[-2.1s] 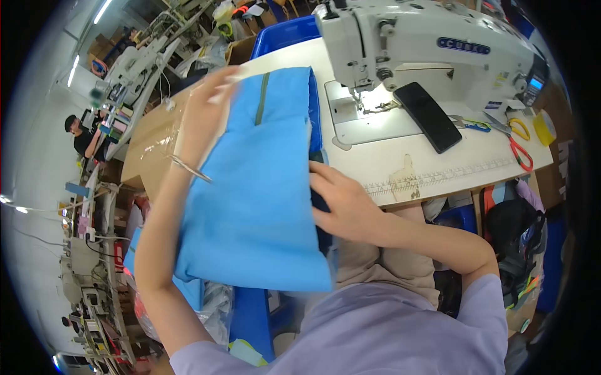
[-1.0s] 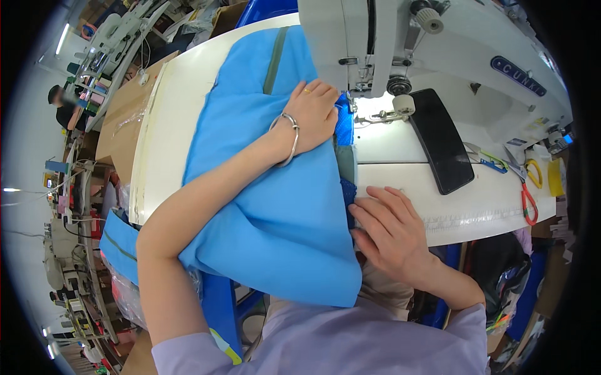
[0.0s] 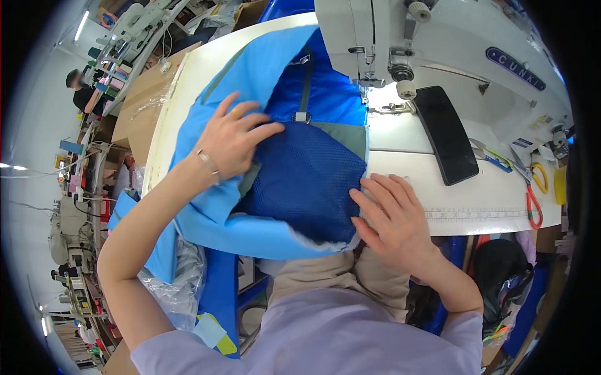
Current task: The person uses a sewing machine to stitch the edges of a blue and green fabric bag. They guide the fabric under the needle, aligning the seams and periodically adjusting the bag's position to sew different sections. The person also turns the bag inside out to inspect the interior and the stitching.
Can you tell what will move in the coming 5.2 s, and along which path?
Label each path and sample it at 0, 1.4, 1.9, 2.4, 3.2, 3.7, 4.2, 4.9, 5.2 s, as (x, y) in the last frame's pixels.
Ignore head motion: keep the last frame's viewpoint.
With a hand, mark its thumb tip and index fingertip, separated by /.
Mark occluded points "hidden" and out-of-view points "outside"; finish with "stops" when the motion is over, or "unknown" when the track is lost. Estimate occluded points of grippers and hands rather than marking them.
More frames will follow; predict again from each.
blue fabric bag with green zipper: (268, 150) (278, 122) (273, 130) (271, 137) (281, 119) (285, 155) (276, 126) (273, 131) (270, 130)
left hand: (250, 138)/(280, 123) (342, 147)/(337, 129) (347, 155)/(351, 138) (344, 154)/(353, 144) (345, 131)/(346, 125) (349, 129)/(349, 123) (337, 139)/(360, 127) (327, 155)/(358, 133) (329, 152)/(359, 131)
right hand: (357, 220)/(357, 194) (362, 149)/(354, 138) (369, 153)/(364, 143) (365, 158)/(363, 145) (365, 196)/(365, 177) (364, 197)/(361, 178) (357, 216)/(359, 189) (368, 195)/(362, 183) (368, 195)/(362, 181)

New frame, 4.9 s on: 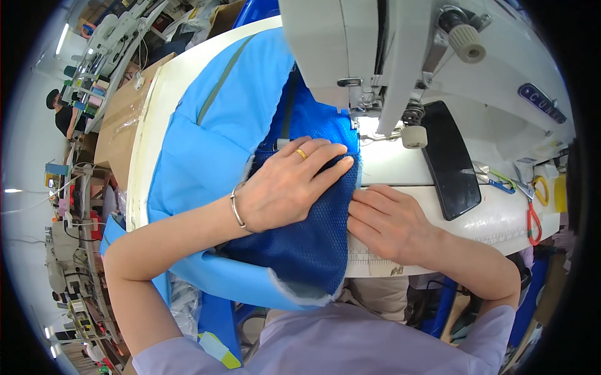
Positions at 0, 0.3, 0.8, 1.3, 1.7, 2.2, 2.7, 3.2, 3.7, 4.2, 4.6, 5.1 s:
blue fabric bag with green zipper: (249, 164) (246, 164) (244, 155) (244, 141) (250, 139) (248, 140) (247, 136) (246, 137) (249, 143) (240, 149) (245, 191) (253, 192)
black smartphone: (450, 159) (450, 159) (450, 159) (450, 159) (450, 159) (450, 159) (450, 159) (436, 168) (435, 169) (447, 160) stops
left hand: (312, 185)/(346, 161) (314, 182)/(348, 158) (316, 170)/(349, 145) (324, 149)/(345, 133) (322, 149)/(348, 129) (320, 146)/(350, 124) (317, 141)/(346, 120) (322, 140)/(344, 122) (324, 141)/(349, 125) (315, 145)/(340, 122) (263, 304)/(262, 286) (316, 243)/(333, 218)
right hand: (359, 229)/(352, 218) (359, 228)/(352, 216) (364, 212)/(357, 199) (366, 198)/(362, 184) (366, 198)/(363, 184) (362, 197)/(361, 180) (361, 192)/(360, 177) (414, 111)/(416, 101) (416, 107)/(419, 96) (329, 245)/(340, 216) (324, 283)/(321, 267) (337, 293)/(331, 284)

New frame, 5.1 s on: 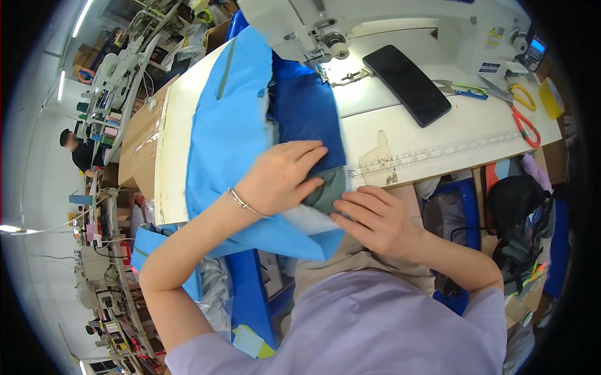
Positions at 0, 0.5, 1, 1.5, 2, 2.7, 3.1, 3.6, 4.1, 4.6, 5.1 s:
blue fabric bag with green zipper: (258, 141) (263, 135) (263, 133) (248, 123) (251, 125) (250, 127) (257, 136) (254, 130) stops
left hand: (319, 179)/(326, 150) (293, 180)/(297, 174) (302, 160)/(313, 145) (313, 130)/(313, 124) (319, 130)/(311, 120) (312, 131)/(317, 124) (321, 135)/(330, 129) (308, 140)/(325, 120) (310, 144)/(329, 126) (309, 146)/(328, 127) (321, 151)/(338, 128)
right hand: (349, 226)/(340, 213) (346, 186)/(338, 164) (341, 177)/(334, 161) (330, 182)/(333, 170) (344, 152)/(339, 126) (333, 166)/(328, 143) (345, 197)/(336, 178) (341, 181)/(333, 162) (344, 181)/(335, 163) (347, 183)/(344, 170) (363, 182)/(351, 166)

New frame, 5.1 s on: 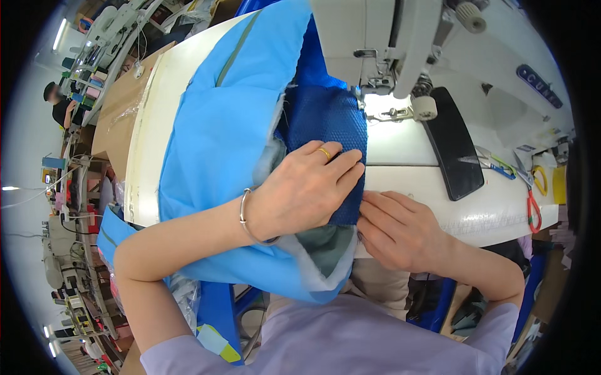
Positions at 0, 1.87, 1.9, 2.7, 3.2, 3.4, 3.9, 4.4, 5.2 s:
blue fabric bag with green zipper: (258, 145) (260, 125) (261, 125) (262, 122) (254, 132) (254, 130) (259, 135) (256, 122) (254, 105)
left hand: (331, 189)/(358, 167) (322, 148)/(343, 136) (322, 149)/(343, 137) (327, 155)/(347, 137) (320, 126)/(324, 116) (338, 130)/(327, 117) (331, 163)/(351, 144) (327, 168)/(351, 142) (337, 148)/(348, 128)
right hand: (370, 237)/(363, 218) (360, 212)/(357, 198) (360, 215)/(357, 200) (346, 224)/(353, 182) (347, 213)/(355, 185) (345, 211)/(354, 186) (348, 210)/(357, 193) (360, 210)/(358, 187) (362, 215)/(352, 185)

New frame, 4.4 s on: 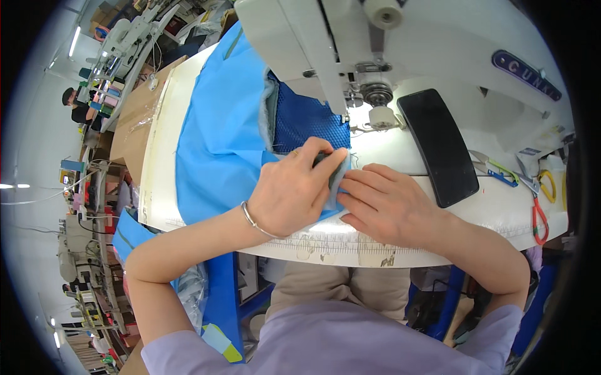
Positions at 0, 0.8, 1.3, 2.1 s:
blue fabric bag with green zipper: (249, 136) (249, 120) stops
left hand: (317, 178)/(340, 153) (326, 159)/(337, 139) (334, 163)/(339, 134) (335, 158)/(347, 133)

